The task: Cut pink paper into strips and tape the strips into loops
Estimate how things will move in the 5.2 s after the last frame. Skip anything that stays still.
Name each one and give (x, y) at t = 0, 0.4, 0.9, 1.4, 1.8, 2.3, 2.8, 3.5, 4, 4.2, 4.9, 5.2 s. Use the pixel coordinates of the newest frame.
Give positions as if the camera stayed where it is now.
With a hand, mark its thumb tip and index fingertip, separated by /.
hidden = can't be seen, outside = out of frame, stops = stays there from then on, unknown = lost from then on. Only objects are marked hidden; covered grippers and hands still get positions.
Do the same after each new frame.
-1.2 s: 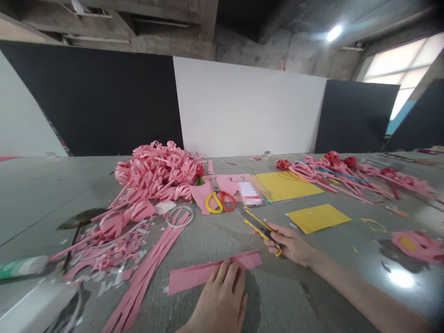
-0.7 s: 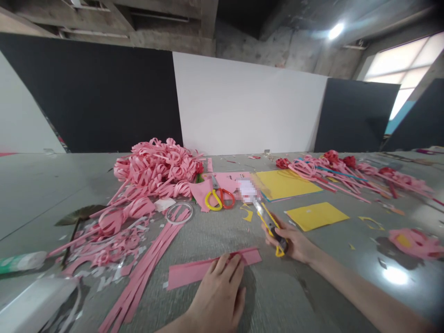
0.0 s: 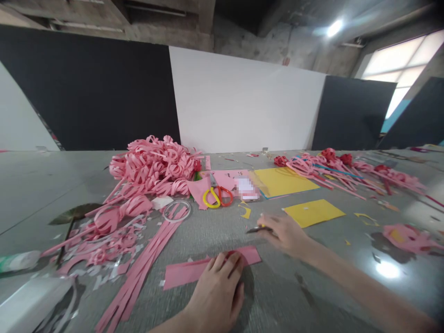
pink paper strip: (212, 266) (211, 267) (211, 267) (211, 267) (211, 268) (212, 267) (211, 267) (211, 265) (210, 264) (207, 268) (212, 256) (211, 253)
yellow and black utility knife: (267, 228) (272, 238) (271, 237) (272, 239) (272, 238) (275, 238) (278, 237) (281, 237) (287, 232) (286, 222) (263, 248) (264, 247)
right hand: (260, 231)/(259, 230) (254, 246)/(260, 245) (251, 248)/(258, 244) (251, 248)/(259, 245) (253, 248)/(260, 244) (254, 247)/(263, 244) (258, 245)/(265, 243) (262, 243)/(269, 243) (268, 232)/(276, 235) (267, 217)/(276, 226) (244, 241)/(246, 232) (244, 240)/(247, 232)

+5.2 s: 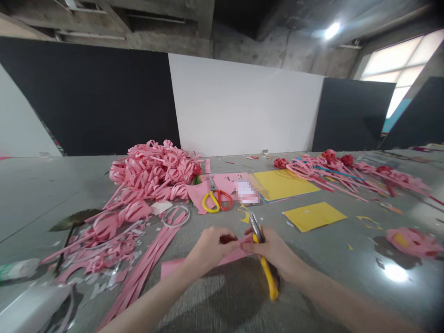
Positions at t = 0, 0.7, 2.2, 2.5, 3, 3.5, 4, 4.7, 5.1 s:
pink paper strip: (210, 260) (213, 269) (213, 271) stops
yellow and black utility knife: (263, 253) (268, 255) (263, 242) (263, 242) (265, 242) (267, 242) (270, 240) (276, 238) (274, 231)
left hand: (236, 242)/(236, 248) (227, 289)/(236, 271) (233, 287)/(236, 269) (231, 288)/(236, 268) (231, 288)/(236, 268) (231, 287)/(235, 267) (231, 287)/(236, 268) (231, 287)/(236, 269) (224, 257)/(233, 260)
right hand: (243, 246)/(246, 237) (254, 256)/(254, 245) (252, 248)/(241, 243) (252, 248)/(241, 244) (251, 249)/(244, 244) (251, 249)/(247, 245) (255, 249)/(253, 245) (260, 245)/(258, 243) (256, 231)/(254, 224)

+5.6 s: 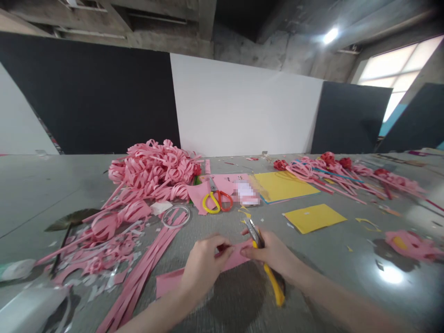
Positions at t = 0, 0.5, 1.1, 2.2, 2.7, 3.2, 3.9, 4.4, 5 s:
pink paper strip: (208, 269) (208, 270) (216, 274) (217, 271) (217, 272) (218, 271) (219, 271) (220, 271) (232, 278)
yellow and black utility knife: (264, 259) (264, 265) (271, 257) (262, 245) (263, 246) (265, 245) (269, 244) (271, 243) (269, 263)
left hand: (230, 248)/(232, 255) (226, 246)/(229, 254) (227, 285)/(237, 271) (229, 288)/(236, 269) (228, 289)/(236, 271) (228, 289)/(237, 270) (227, 291)/(236, 269) (228, 283)/(238, 272) (234, 248)/(236, 249)
right hand: (243, 251)/(243, 236) (243, 255)/(242, 244) (255, 253)/(252, 240) (253, 251)/(237, 247) (252, 251)/(238, 249) (252, 250)/(239, 249) (255, 249)/(243, 248) (256, 248)/(246, 245) (244, 242)/(246, 242)

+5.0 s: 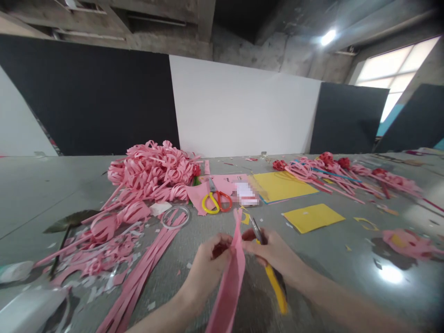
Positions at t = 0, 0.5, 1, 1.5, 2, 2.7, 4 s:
pink paper strip: (232, 277) (246, 278) (245, 277) (249, 276) (249, 276) (249, 277) (215, 274)
yellow and black utility knife: (268, 263) (265, 267) (264, 266) (265, 264) (264, 265) (264, 265) (271, 242)
left hand: (234, 248)/(235, 249) (242, 254)/(240, 255) (240, 250)/(240, 258) (240, 248)/(241, 257) (239, 248)/(242, 255) (241, 249)/(242, 260) (226, 276)/(234, 271)
right hand: (243, 242)/(245, 242) (242, 252)/(252, 256) (241, 251)/(257, 262) (241, 251)/(248, 258) (241, 251)/(249, 258) (241, 254)/(254, 261) (254, 224)/(258, 224)

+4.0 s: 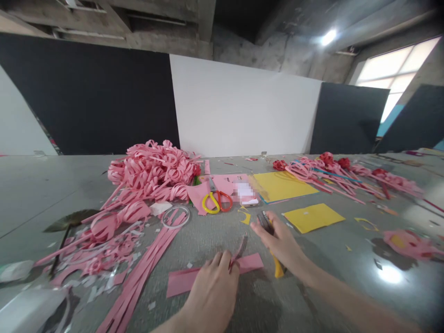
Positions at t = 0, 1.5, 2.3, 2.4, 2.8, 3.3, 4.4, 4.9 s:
pink paper strip: (215, 274) (222, 268) stops
yellow and black utility knife: (272, 242) (264, 248) (266, 243) (264, 245) (263, 247) (263, 247) (266, 245) (268, 244)
left hand: (227, 276)/(235, 271) (239, 286)/(236, 269) (235, 289)/(237, 272) (235, 289)/(237, 271) (237, 289)/(237, 272) (239, 286)/(237, 271) (237, 287)/(236, 271) (235, 289)/(237, 271)
right hand: (254, 224)/(258, 224) (253, 252)/(238, 247) (253, 247)/(241, 246) (253, 251)/(239, 248) (252, 252)/(236, 249) (250, 253)/(237, 250) (252, 251)/(242, 249) (253, 249)/(244, 250)

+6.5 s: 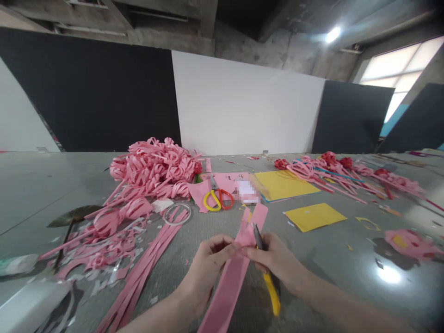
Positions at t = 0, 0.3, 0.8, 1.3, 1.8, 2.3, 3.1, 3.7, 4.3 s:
pink paper strip: (237, 265) (238, 263) (239, 263) (240, 264) (235, 259) (225, 258) stops
yellow and black utility knife: (267, 268) (266, 266) (266, 268) (266, 267) (280, 232) (279, 215) (260, 239) stops
left hand: (240, 242)/(239, 253) (240, 243)/(240, 251) (239, 245)/(239, 253) (241, 246)/(237, 252) (223, 251)/(229, 248) (218, 282)/(225, 265) (234, 281)/(235, 264) stops
right hand: (242, 249)/(256, 261) (243, 247)/(260, 261) (242, 249)/(253, 256) (242, 248)/(253, 257) (271, 205)/(278, 214) (272, 208)/(268, 209) (249, 244)/(233, 240) (246, 245)/(234, 242) (248, 245)/(236, 242)

